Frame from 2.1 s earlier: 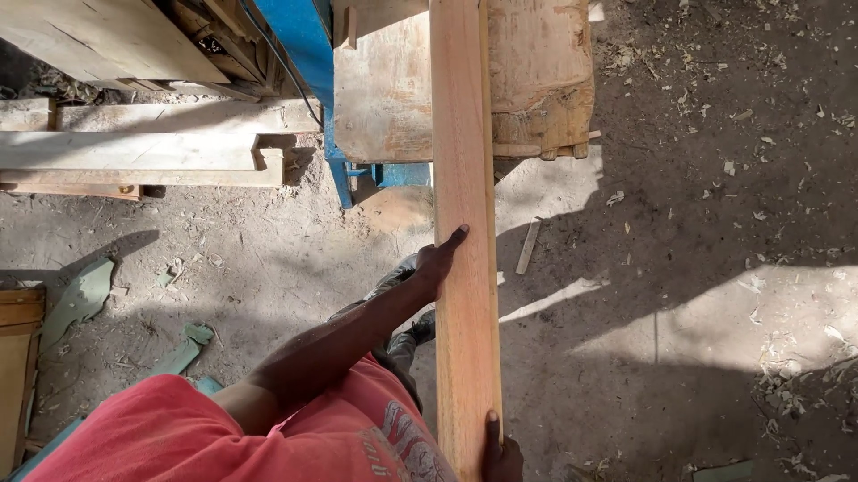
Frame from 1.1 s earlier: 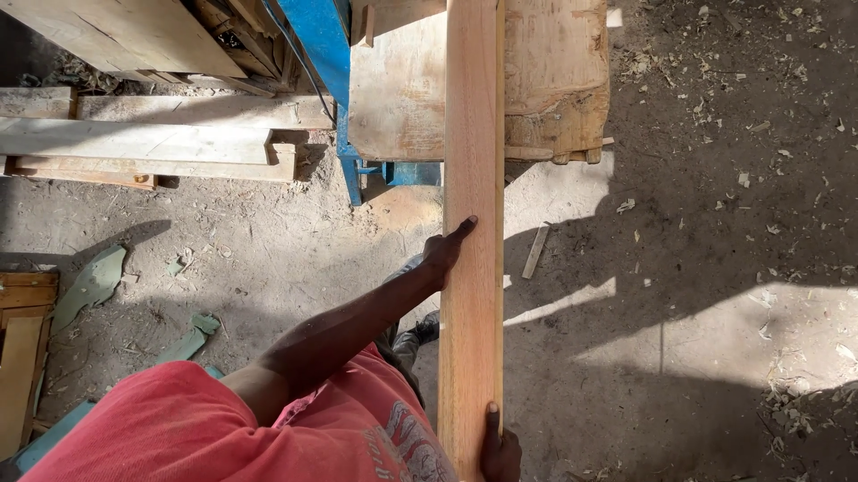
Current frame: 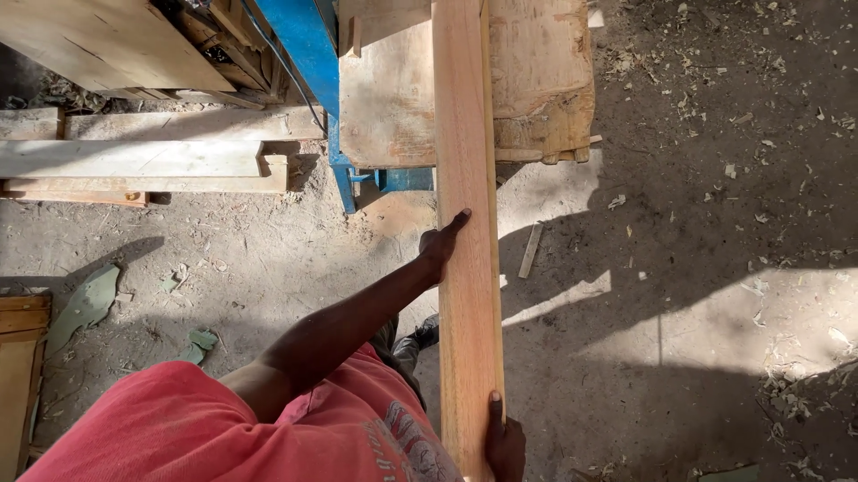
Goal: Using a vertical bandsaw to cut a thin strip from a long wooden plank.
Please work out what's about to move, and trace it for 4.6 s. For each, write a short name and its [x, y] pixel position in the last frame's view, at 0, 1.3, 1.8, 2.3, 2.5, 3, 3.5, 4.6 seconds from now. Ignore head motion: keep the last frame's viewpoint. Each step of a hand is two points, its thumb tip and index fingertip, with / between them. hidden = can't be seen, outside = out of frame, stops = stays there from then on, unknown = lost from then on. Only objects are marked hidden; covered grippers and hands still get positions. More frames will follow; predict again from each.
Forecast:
left hand: [471, 210]/[463, 233] [469, 196]/[461, 221] [469, 190]/[459, 217] [469, 184]/[458, 212] [469, 182]/[458, 210] [469, 178]/[459, 204] [469, 174]/[462, 201] [460, 280]/[450, 303]
right hand: [495, 393]/[487, 439] [496, 378]/[490, 423] [496, 373]/[491, 418] [496, 366]/[491, 410] [496, 363]/[493, 407] [498, 358]/[495, 402] [499, 354]/[498, 399] [500, 344]/[501, 388]

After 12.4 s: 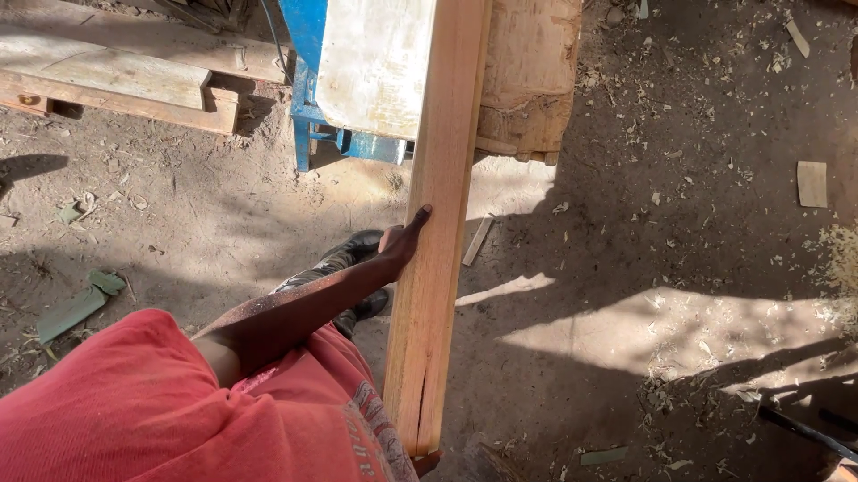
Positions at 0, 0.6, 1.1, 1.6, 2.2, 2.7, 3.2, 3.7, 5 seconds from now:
long stacked wooden planks: [440, 194] [438, 208] [428, 211] [426, 211] [419, 236] [407, 234] [401, 229] [386, 226] [383, 220]
left hand: [438, 207]/[424, 237] [442, 214]/[427, 240] [405, 332]/[391, 339] [395, 368]/[392, 382] [382, 373]/[379, 393] [362, 359]/[362, 383] [349, 350]/[348, 375] [333, 346]/[328, 373] [318, 339]/[314, 365]

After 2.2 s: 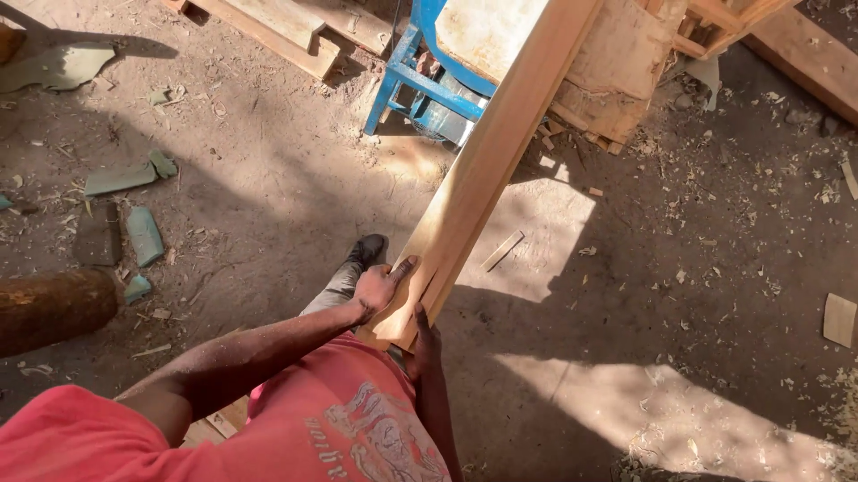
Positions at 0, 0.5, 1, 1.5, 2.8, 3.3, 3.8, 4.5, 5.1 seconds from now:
long stacked wooden planks: [496, 145] [483, 146] [477, 144] [462, 142] [467, 128] [487, 123] [483, 122] [486, 137] [489, 168]
left hand: [415, 260]/[400, 288] [400, 245]/[388, 274] [390, 237]/[376, 265] [379, 224]/[362, 252] [370, 212]/[354, 239] [375, 219]/[357, 247] [383, 224]/[364, 252] [394, 237]/[378, 263] [413, 248]/[400, 278]
right hand: [414, 307]/[411, 304] [408, 297]/[402, 301] [395, 282]/[393, 291] [384, 272]/[384, 279] [371, 264]/[374, 280] [377, 266]/[378, 283] [383, 268]/[377, 282] [413, 295]/[415, 288] [447, 277]/[440, 288]

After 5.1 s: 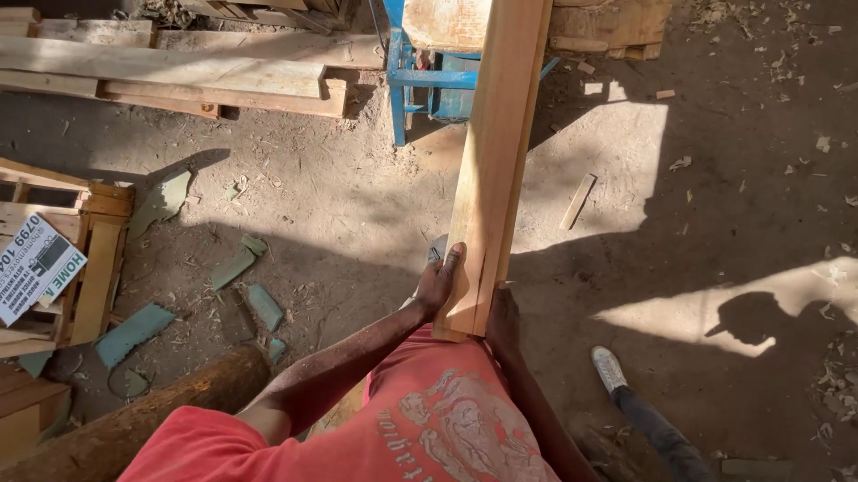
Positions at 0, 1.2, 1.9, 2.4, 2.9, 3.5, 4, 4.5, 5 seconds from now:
long stacked wooden planks: [499, 141] [512, 154] [526, 160] [528, 171] [525, 158] [535, 159] [535, 151] [533, 143] [518, 134]
left hand: [458, 248]/[458, 280] [482, 253]/[477, 287] [500, 256]/[496, 287] [510, 252]/[505, 284] [511, 251]/[506, 282] [524, 248]/[517, 281] [531, 242]/[525, 280] [519, 237]/[516, 274] [493, 242]/[492, 274]
right hand: [492, 270]/[497, 278] [526, 277]/[506, 298] [544, 284]/[531, 287] [547, 281]/[542, 281] [550, 281]/[541, 281] [555, 278]/[545, 279] [555, 275]/[543, 276] [549, 272]/[537, 269] [531, 265]/[518, 264]

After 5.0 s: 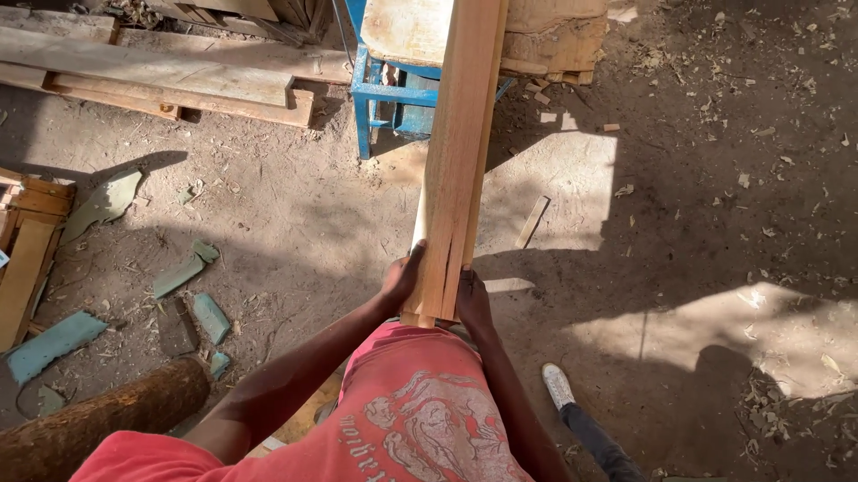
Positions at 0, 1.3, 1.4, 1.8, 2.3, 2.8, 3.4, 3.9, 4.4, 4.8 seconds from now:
long stacked wooden planks: [457, 141] [460, 129] [461, 129] [461, 126] [459, 124] [461, 120] [462, 112] [466, 111] stops
left hand: [431, 242]/[431, 275] [424, 244]/[427, 280] [425, 242]/[429, 279] [430, 235]/[434, 274] [432, 229]/[436, 267] [436, 221]/[440, 263] [437, 212]/[440, 255] [437, 209]/[439, 251] stops
right hand: [467, 266]/[458, 267] [466, 251]/[462, 250] [467, 249]/[463, 249] [469, 245]/[464, 243] [466, 235]/[460, 237] [470, 229]/[463, 229] [468, 217]/[465, 221] [471, 215]/[465, 217] [460, 254]/[458, 265] [460, 244]/[458, 257]

